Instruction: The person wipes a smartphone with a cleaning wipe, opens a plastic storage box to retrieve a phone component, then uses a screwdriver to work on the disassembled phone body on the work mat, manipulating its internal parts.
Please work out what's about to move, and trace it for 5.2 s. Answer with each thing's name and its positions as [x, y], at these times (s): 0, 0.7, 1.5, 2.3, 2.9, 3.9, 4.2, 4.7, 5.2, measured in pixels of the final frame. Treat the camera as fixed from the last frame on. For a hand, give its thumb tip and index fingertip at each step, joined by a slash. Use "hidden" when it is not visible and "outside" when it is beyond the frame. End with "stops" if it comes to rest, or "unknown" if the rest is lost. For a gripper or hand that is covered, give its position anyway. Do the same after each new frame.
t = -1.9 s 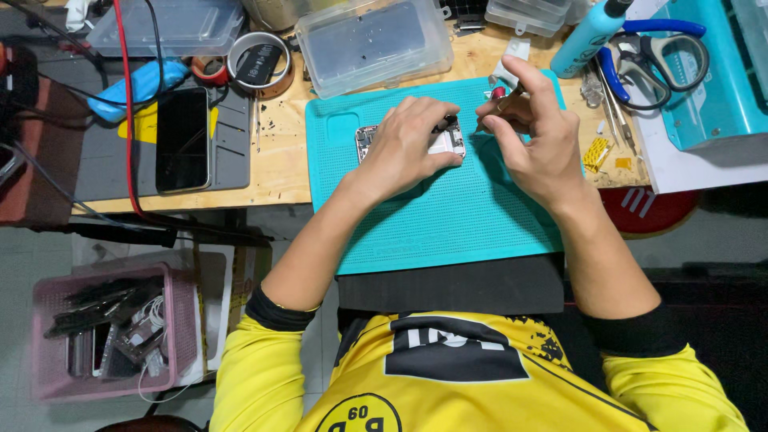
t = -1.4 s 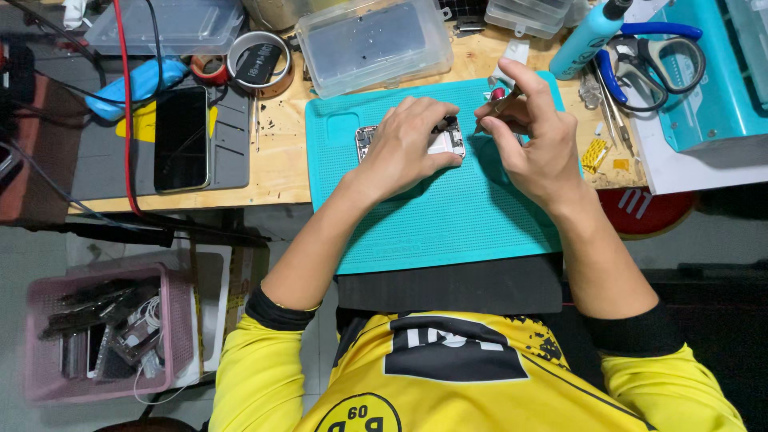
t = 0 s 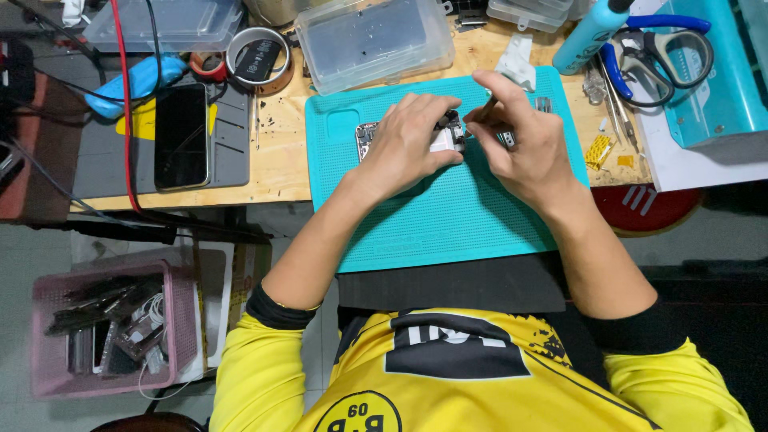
left hand: [457, 161]/[457, 103] [460, 154]/[459, 111] [459, 159]/[461, 109] [459, 155]/[457, 107] [455, 155]/[457, 107] [451, 158]/[449, 100] [427, 164]/[421, 100] [450, 164]/[449, 132] [453, 163]/[444, 141]
right hand: [469, 127]/[479, 73] [472, 129]/[466, 85] [469, 120]/[461, 79] [466, 121]/[465, 79] [467, 127]/[459, 85] [468, 122]/[472, 69] [463, 122]/[464, 67] [467, 123]/[474, 66] [465, 126]/[477, 58]

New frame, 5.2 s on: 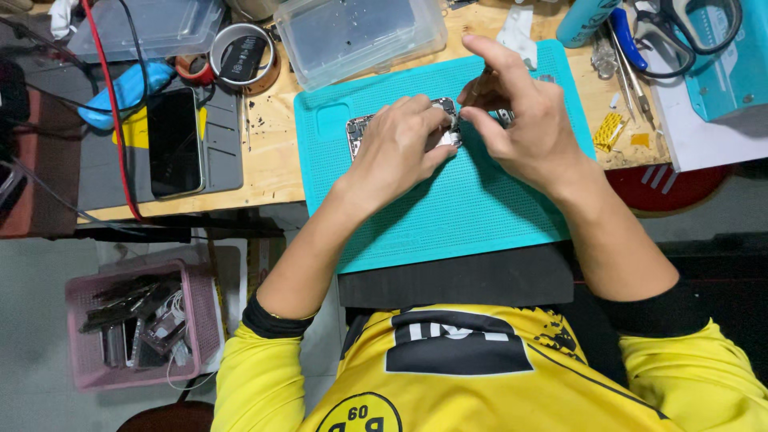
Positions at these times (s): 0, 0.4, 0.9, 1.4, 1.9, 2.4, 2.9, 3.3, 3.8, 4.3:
precision screwdriver: [475, 92] [450, 28] [474, 55] [496, 80] [487, 94] [487, 98] [473, 97] [469, 90] stops
left hand: [453, 150]/[442, 128] [399, 129]/[384, 107] [354, 133]/[339, 114] [453, 143]/[443, 79] [450, 148]/[447, 83] [451, 147]/[448, 82] [448, 146]/[444, 77] [448, 145]/[443, 80] stops
right hand: [462, 110]/[469, 36] [455, 31]/[453, 18] outside [486, 94]/[507, 37] [475, 114]/[490, 56] [476, 115]/[487, 57] [463, 110]/[458, 67] [466, 105]/[456, 56] [461, 107]/[452, 57] [460, 110]/[448, 54]

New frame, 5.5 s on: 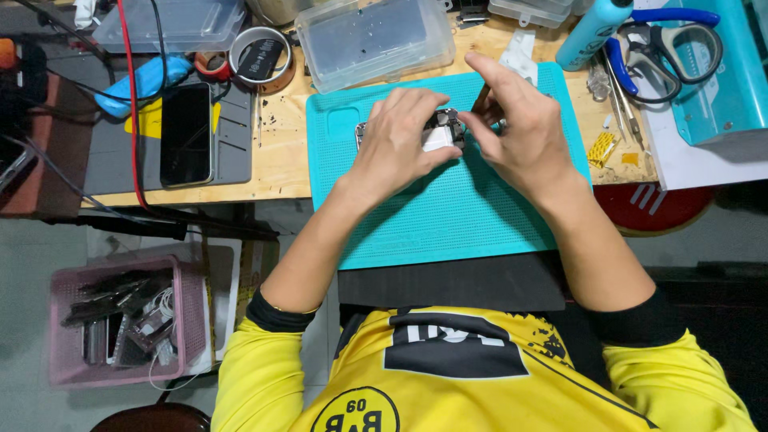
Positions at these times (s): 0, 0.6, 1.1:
left hand: [452, 152]/[445, 100] [442, 165]/[434, 107] [445, 165]/[443, 106]

